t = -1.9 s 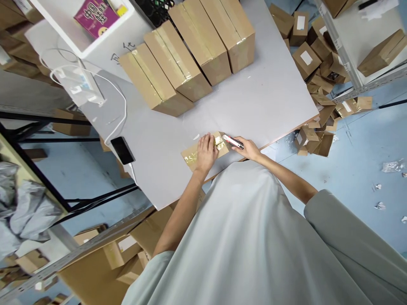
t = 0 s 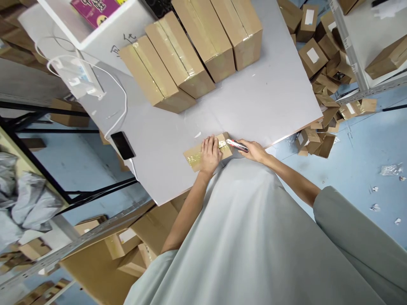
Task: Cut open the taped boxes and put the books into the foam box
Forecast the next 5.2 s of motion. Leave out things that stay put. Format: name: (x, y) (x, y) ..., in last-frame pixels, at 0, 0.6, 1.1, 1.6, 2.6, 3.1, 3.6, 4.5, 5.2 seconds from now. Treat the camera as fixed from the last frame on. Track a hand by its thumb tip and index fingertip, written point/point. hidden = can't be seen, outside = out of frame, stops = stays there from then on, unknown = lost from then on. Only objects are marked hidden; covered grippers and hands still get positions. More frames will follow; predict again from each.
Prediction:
red and black utility knife: (237, 146) (245, 158) (220, 142) (218, 148) (189, 128) (231, 140) (233, 144) (232, 142) (250, 131)
left hand: (218, 150)/(217, 138) (217, 148)/(217, 135) (214, 147)/(210, 138) (210, 164)/(195, 151) (217, 158)/(209, 151) (212, 146)/(212, 134) (212, 146)/(207, 136) (212, 145)/(206, 137) (198, 141)/(193, 131)
right hand: (241, 152)/(235, 142) (250, 163)/(244, 157) (228, 148)/(223, 141) (230, 149)/(223, 143) (202, 133)/(199, 128) (230, 145)/(231, 139) (234, 148)/(233, 139) (234, 146)/(232, 136) (252, 136)/(253, 130)

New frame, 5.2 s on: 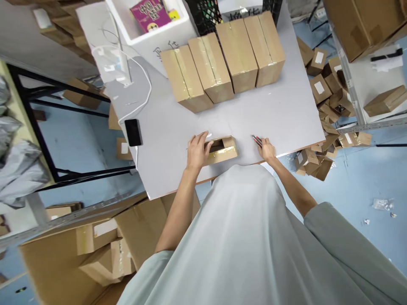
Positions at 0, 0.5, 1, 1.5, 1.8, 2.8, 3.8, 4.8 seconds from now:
small cardboard box: (218, 151) (215, 148) (217, 148) (226, 145) (227, 143) (227, 143) (226, 141) (228, 144)
small teal and white book: hidden hidden hidden hidden hidden (238, 140) (240, 142) (222, 135)
white foam wrapping sheet: hidden hidden (190, 161) (190, 161) (190, 161) (190, 161) (223, 145) (207, 141)
left hand: (210, 141)/(207, 132) (197, 140)/(197, 137) (196, 136)/(197, 134) (203, 138)/(206, 136) (226, 159)/(210, 138) (204, 153)/(202, 149) (230, 146)/(230, 149) (211, 145)/(211, 136)
right hand: (259, 146)/(260, 141) (239, 150)/(235, 142) (237, 152)/(234, 151) (243, 158)/(247, 155) (241, 148)/(237, 136) (253, 128)/(252, 120) (247, 141)/(243, 130) (240, 141)/(242, 127)

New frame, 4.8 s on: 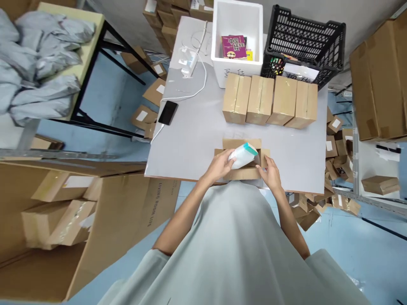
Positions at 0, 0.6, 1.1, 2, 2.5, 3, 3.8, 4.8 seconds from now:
small cardboard box: (243, 162) (244, 159) (244, 159) (238, 160) (305, 158) (320, 166) (315, 164) (315, 164)
small teal and white book: (245, 154) (204, 159) (186, 153) (189, 155) (189, 155) (189, 155) (193, 154) (211, 161)
white foam wrapping sheet: (240, 158) (194, 171) (183, 163) (190, 163) (190, 163) (190, 163) (200, 163) (228, 170)
left hand: (235, 158)/(237, 151) (191, 162)/(198, 158) (184, 155)/(183, 155) (220, 163)/(220, 161) (287, 144)/(284, 144) (262, 151)/(261, 148) (200, 163)/(188, 153) (207, 160)/(206, 154)
right hand: (257, 165)/(262, 154) (217, 154)/(216, 155) (193, 155)/(194, 154) (262, 160)/(264, 164) (317, 181)/(312, 185) (322, 185)/(327, 182) (208, 160)/(210, 162) unknown

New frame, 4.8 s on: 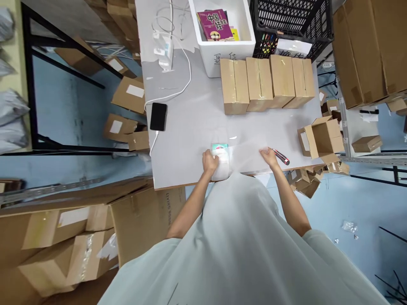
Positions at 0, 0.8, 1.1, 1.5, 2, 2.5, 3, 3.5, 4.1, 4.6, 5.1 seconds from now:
small teal and white book: (220, 156) (219, 156) (208, 158) (207, 154) (216, 151) (213, 148) (213, 148) (213, 148) (214, 151) (215, 156) (217, 158)
white foam wrapping sheet: (238, 161) (243, 157) (239, 156) (234, 156) (241, 155) (245, 154) (245, 154) (245, 154) (243, 157) (230, 162) (233, 158)
left hand: (216, 156)/(213, 151) (221, 158)/(213, 147) (205, 158)/(201, 150) (203, 156)/(200, 151) (214, 150)/(212, 143) (233, 153)/(235, 150) (235, 155)/(235, 151) (223, 156)/(225, 152) (220, 155)/(211, 148) (214, 154)/(210, 157) (216, 155)/(215, 159)

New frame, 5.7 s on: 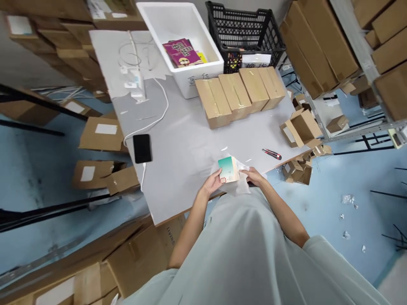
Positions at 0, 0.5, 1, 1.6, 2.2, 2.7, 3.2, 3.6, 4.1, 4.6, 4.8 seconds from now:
small teal and white book: (228, 169) (223, 163) (234, 157) (234, 157) (225, 159) (223, 163) (229, 159) (235, 157) (241, 153) stops
white foam wrapping sheet: (239, 179) (283, 162) (317, 146) (306, 130) (301, 124) stops
left hand: (223, 168)/(226, 169) (229, 158)/(221, 155) (310, 154)/(304, 151) (306, 130)/(299, 134) (228, 157)/(216, 157) (228, 164)/(219, 164) (228, 162)/(226, 159) (230, 162)/(228, 161) (234, 156)/(230, 154) stops
right hand: (238, 170)/(240, 172) (291, 156)/(287, 157) (315, 141)/(310, 142) (305, 134)/(301, 131) (299, 128)/(296, 124) (240, 163)/(237, 162) (234, 162)/(234, 156) (243, 149)/(236, 151) (251, 152)/(245, 149) stops

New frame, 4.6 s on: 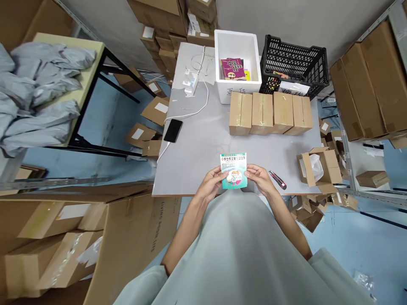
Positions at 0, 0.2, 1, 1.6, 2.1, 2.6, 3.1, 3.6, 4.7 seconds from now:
small teal and white book: (234, 170) (234, 170) (233, 176) (232, 175) (233, 172) (239, 167) (238, 167) (249, 175) (240, 179)
left hand: (229, 172)/(231, 167) (230, 170)/(230, 167) (228, 175)/(231, 172) (231, 174)/(227, 170) (234, 168)/(228, 165) (235, 170)/(232, 161) (232, 172)/(228, 159) (240, 174)/(238, 165) (232, 173)/(239, 170)
right hand: (244, 173)/(243, 168) (242, 172)/(242, 168) (238, 179)/(241, 176) (236, 177)/(241, 176) (232, 183)/(236, 175) (245, 171)/(252, 168) (244, 172)/(253, 169) (255, 173)/(241, 171) (242, 180)/(237, 185)

